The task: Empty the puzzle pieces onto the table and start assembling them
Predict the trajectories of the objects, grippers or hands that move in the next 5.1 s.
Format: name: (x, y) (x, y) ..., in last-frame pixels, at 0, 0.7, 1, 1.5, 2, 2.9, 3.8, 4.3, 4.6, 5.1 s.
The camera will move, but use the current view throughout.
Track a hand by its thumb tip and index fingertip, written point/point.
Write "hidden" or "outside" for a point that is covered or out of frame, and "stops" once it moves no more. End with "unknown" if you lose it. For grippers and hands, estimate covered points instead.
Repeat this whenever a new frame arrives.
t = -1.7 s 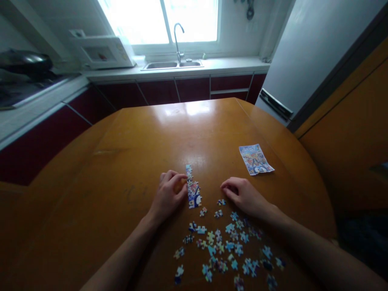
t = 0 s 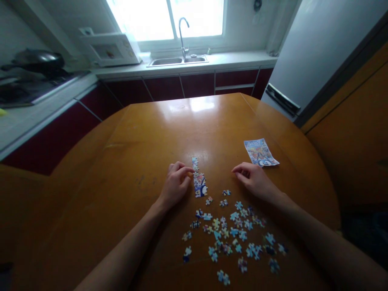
pinkish multicolored puzzle piece: (207, 229) (207, 229) (207, 229) (207, 229) (207, 229) (208, 229) (200, 173) stops
right hand: (237, 174)/(233, 175) (238, 173)/(235, 173) (237, 173)/(234, 174) (237, 174)/(234, 174) (237, 174)/(234, 175) (212, 230)/(215, 233) (203, 170)/(200, 173) (203, 170)/(202, 174) (203, 170)/(202, 174) (211, 166)/(205, 168)

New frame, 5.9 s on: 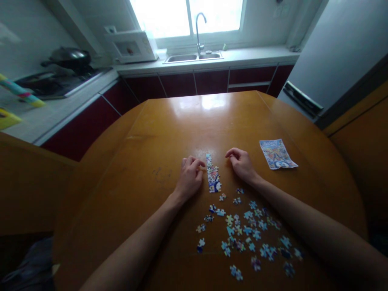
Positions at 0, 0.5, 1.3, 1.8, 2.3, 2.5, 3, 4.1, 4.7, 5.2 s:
left hand: (198, 170)/(203, 169) (202, 172)/(211, 170) stops
right hand: (229, 158)/(224, 160) (222, 166)/(217, 171) (221, 166)/(217, 171) (225, 162)/(220, 166) (225, 162)/(220, 166) (225, 162)/(220, 166) (225, 162)/(219, 166) (231, 157)/(226, 156) stops

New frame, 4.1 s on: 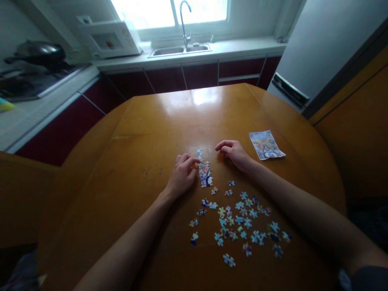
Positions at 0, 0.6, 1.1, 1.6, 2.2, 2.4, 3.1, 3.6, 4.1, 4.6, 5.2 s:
right hand: (221, 151)/(216, 150) (221, 151)/(217, 150) (221, 151)/(217, 150) (221, 151)/(216, 150) (243, 155)/(237, 156) (266, 179)/(260, 179) (273, 210)/(266, 209) (273, 211)/(269, 213) (275, 213)/(276, 218) (275, 213)/(276, 218) (278, 208)/(273, 211)

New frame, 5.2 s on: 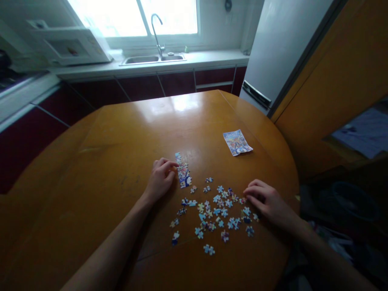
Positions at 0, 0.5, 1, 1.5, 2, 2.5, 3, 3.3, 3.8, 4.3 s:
right hand: (248, 196)/(245, 199) (254, 195)/(250, 197) (249, 198)/(245, 199) (243, 218)/(235, 217) (230, 237)/(226, 238) (229, 236)/(227, 239) (230, 227)/(225, 228) (226, 219)/(220, 220) (233, 172)/(230, 170) (218, 160)/(214, 159)

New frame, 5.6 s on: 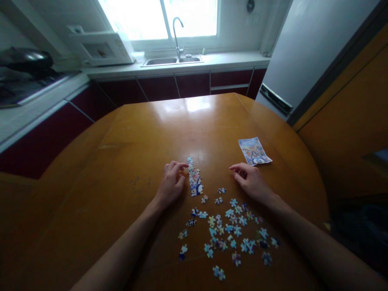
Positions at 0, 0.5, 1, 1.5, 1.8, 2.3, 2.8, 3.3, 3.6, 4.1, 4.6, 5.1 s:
yellow-green puzzle piece: (212, 221) (211, 220) (214, 214) (196, 163) (194, 167) stops
left hand: (180, 175)/(188, 168) (181, 176)/(189, 171) (181, 175)/(189, 172) (184, 176)/(193, 174) (186, 177)/(195, 175) (185, 177)/(194, 174) (185, 178)/(194, 174) (186, 176)/(196, 170) (186, 176)/(196, 170) (186, 177)/(196, 170) (180, 174)/(188, 172) (181, 175)/(189, 171)
right hand: (234, 173)/(229, 171) (213, 218)/(213, 219) (219, 213)/(219, 217) (197, 163)/(196, 163) (195, 168)/(192, 169) (196, 167)/(193, 168) (202, 158)/(197, 159) (202, 165)/(196, 171) (202, 164)/(196, 170) (202, 163)/(196, 168) stops

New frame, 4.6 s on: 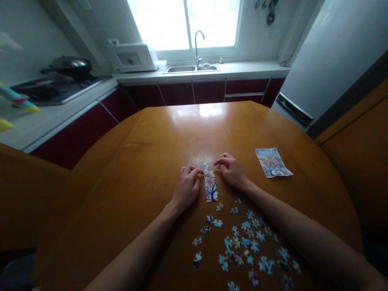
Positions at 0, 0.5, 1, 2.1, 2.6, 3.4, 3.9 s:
right hand: (220, 165)/(214, 168) (218, 167)/(214, 170) (218, 168)/(213, 172) (230, 156)/(228, 151) (236, 164)/(231, 160) (281, 210)/(276, 208) (278, 209)/(271, 208)

